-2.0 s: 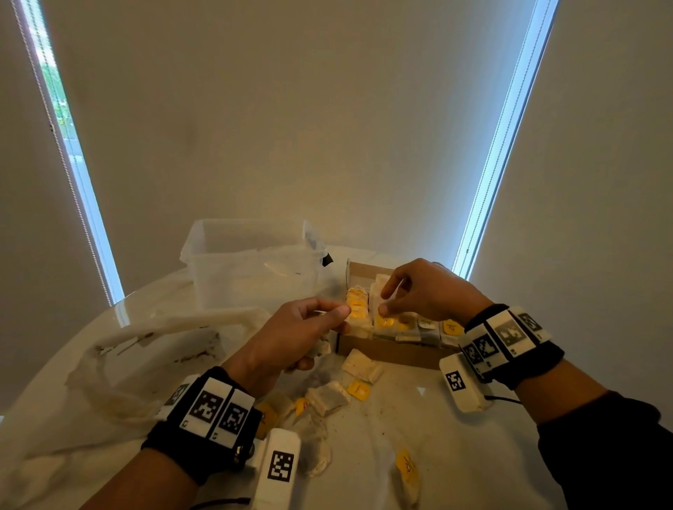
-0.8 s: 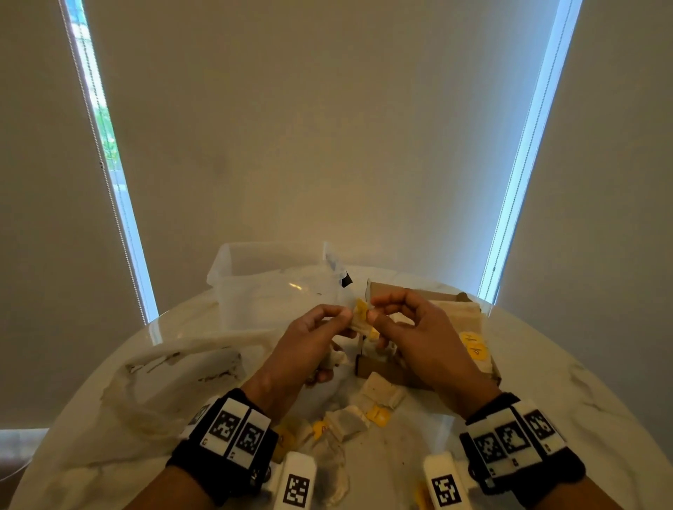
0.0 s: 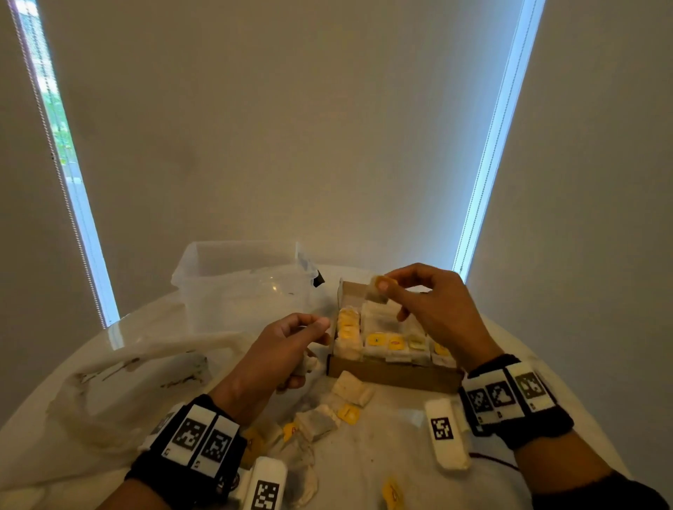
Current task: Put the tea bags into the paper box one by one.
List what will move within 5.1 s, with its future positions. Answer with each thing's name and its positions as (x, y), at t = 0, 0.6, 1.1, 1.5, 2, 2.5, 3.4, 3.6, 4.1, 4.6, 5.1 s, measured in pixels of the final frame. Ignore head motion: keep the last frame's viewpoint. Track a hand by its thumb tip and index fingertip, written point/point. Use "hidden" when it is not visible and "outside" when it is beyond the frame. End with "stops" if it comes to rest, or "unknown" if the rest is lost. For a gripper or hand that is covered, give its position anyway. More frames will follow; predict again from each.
bunch of tea bags: (310, 364) (310, 363) (306, 365) (307, 365) (301, 358) (293, 363) hidden hidden hidden hidden hidden
tea bag with yellow tag: (376, 289) (394, 310) (393, 316) (390, 321) hidden hidden hidden hidden hidden (386, 324) (386, 324)
tea bag with yellow tag: hidden hidden hidden hidden hidden (300, 348) (317, 313) (323, 314) (325, 316) (351, 310) (332, 310)
left hand: (322, 317)/(327, 327) (323, 319)/(327, 329) (324, 320)/(327, 330) (323, 321)/(328, 330) (295, 293)/(321, 320) (286, 289)/(324, 317) (308, 306)/(318, 319) (317, 308)/(326, 323) (315, 307)/(320, 314) (309, 300)/(312, 304) (323, 313)/(328, 313)
right hand: (382, 282)/(385, 280) (392, 308)/(399, 304) (391, 314)/(398, 311) (391, 322)/(395, 315) (350, 301)/(352, 302) (303, 356)/(302, 344) (327, 331)/(330, 320) (333, 309)/(334, 300) (338, 308)/(328, 307) (348, 290)/(359, 300) (333, 310)/(342, 309)

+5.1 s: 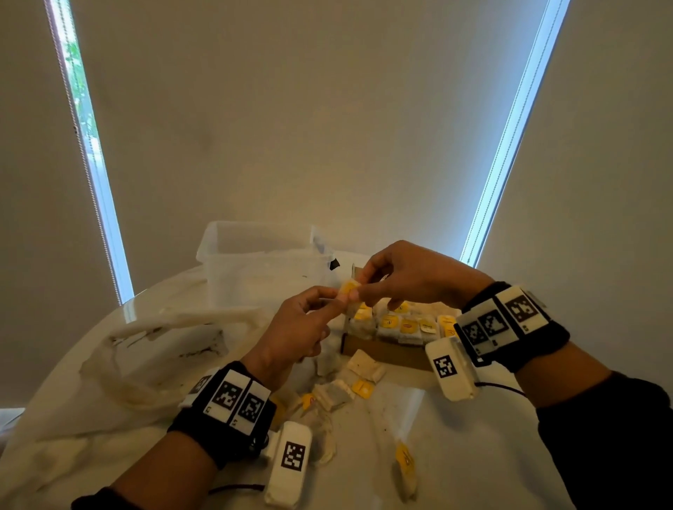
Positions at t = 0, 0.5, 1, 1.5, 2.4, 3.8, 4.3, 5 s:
tea bag with yellow tag: (350, 291) (385, 293) (383, 299) (382, 302) (382, 304) (380, 305) (386, 289) (384, 303)
right hand: (353, 290)/(359, 291) (389, 289)/(397, 287) (385, 294)/(388, 290) (385, 303)/(387, 292) (403, 300)/(410, 301) (375, 305)/(371, 295) (388, 281)/(388, 275) (383, 289)/(384, 278)

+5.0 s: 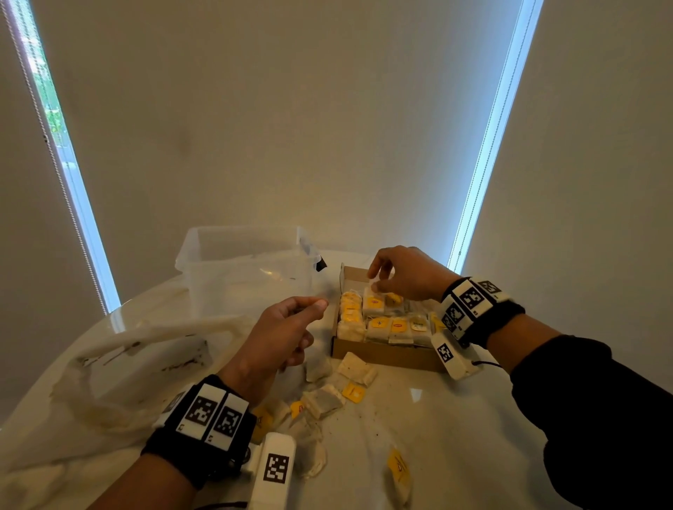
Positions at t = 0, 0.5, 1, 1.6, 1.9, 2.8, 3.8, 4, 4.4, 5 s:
tea bag with yellow tag: hidden hidden hidden (335, 294) (335, 295) (336, 297) (440, 272) (443, 292) (437, 302) (437, 303)
left hand: (322, 300)/(325, 301) (322, 300)/(324, 300) (272, 265)/(311, 287) (327, 292)/(332, 282) (318, 289)/(328, 290) (325, 292)/(329, 292) (322, 296)/(326, 295) (320, 298)/(327, 296) (320, 299)/(327, 300) (252, 259)/(309, 264)
right hand: (372, 288)/(372, 278) (376, 324)/(390, 315) (320, 304)/(331, 300) (345, 284)/(340, 302) (347, 281)/(341, 290) (350, 284)/(349, 291) (443, 263)/(446, 264) (447, 283)/(451, 285) (437, 298)/(441, 292) (305, 344)/(304, 320)

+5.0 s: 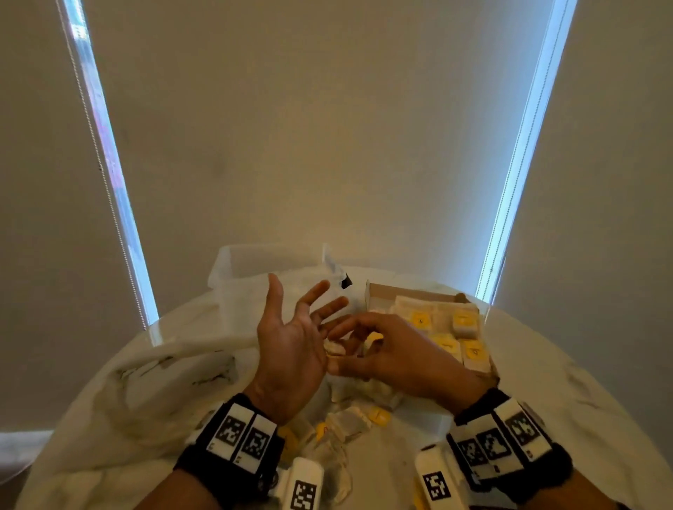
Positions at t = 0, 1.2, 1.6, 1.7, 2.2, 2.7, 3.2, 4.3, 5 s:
tea bag with yellow tag: (335, 347) (360, 332) (362, 331) (361, 329) (367, 325) (442, 312) (442, 318) stops
left hand: (280, 277)/(335, 282) (354, 326)/(351, 304) (354, 321)/(344, 297) (350, 316)/(346, 298) (354, 314)/(358, 309) (346, 308)/(358, 318) (344, 309)/(356, 316) stops
right hand: (330, 364)/(330, 338) (367, 324)/(369, 310) (361, 323)/(360, 324) (366, 321)/(365, 322) (374, 319)/(374, 315) (453, 311)/(457, 311) (451, 315)/(453, 306) (443, 313)/(447, 306) (439, 315)/(440, 300)

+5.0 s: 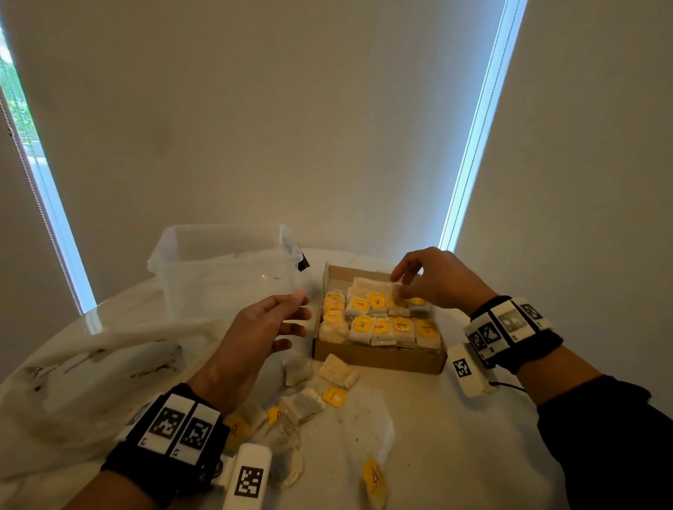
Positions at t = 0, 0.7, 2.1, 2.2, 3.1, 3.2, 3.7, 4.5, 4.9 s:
bunch of tea bags: (283, 412) (285, 412) (304, 329) (312, 326) (298, 324) (300, 324) (299, 328) (292, 333) (291, 335)
tea bag with yellow tag: (373, 482) (373, 482) (343, 313) (342, 306) (325, 291) (334, 289) (333, 292) (426, 272) (416, 286)
left hand: (295, 294)/(308, 300) (295, 481)/(323, 380) (324, 310)/(339, 319) (318, 296)/(347, 305) (309, 284)/(315, 299) (316, 289)/(315, 306) (324, 294)/(330, 294) (307, 288)/(306, 310) (308, 290)/(309, 311)
right hand: (394, 296)/(395, 280) (335, 356)/(329, 353) (335, 319)/(346, 321) (332, 312)/(344, 314) (336, 287)/(327, 282) (345, 281)/(336, 274) (345, 282)/(335, 271) (429, 269)/(432, 266) (423, 284)/(423, 280)

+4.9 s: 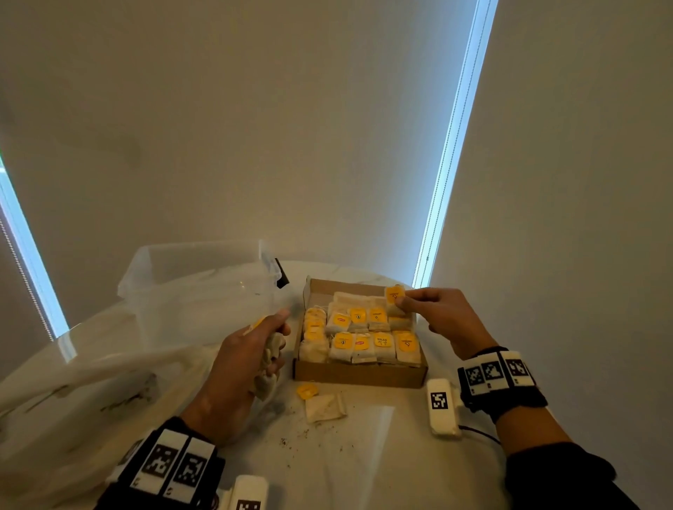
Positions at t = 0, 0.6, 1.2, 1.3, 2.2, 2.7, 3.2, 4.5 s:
bunch of tea bags: (269, 358) (270, 352) (280, 367) (279, 362) (280, 375) (274, 378) (276, 372) (275, 367)
tea bag with yellow tag: (395, 300) (395, 306) (394, 314) stops
tea bag with yellow tag: hidden (270, 327) (288, 337) (298, 321) (318, 334) (379, 285) (379, 302) (376, 311)
left hand: (285, 311)/(287, 333) (251, 291)/(294, 337) (281, 305)/(312, 336) (279, 302)/(310, 341) (301, 321)/(308, 330) (297, 320)/(306, 333) (295, 320)/(305, 331) (275, 300)/(304, 326)
right hand: (402, 297)/(402, 293) (361, 280)/(360, 278) (301, 320)/(299, 327) (312, 308)/(309, 315) (323, 319)/(326, 319) (381, 277)/(385, 274) (374, 298)/(375, 292) (301, 316)/(301, 313)

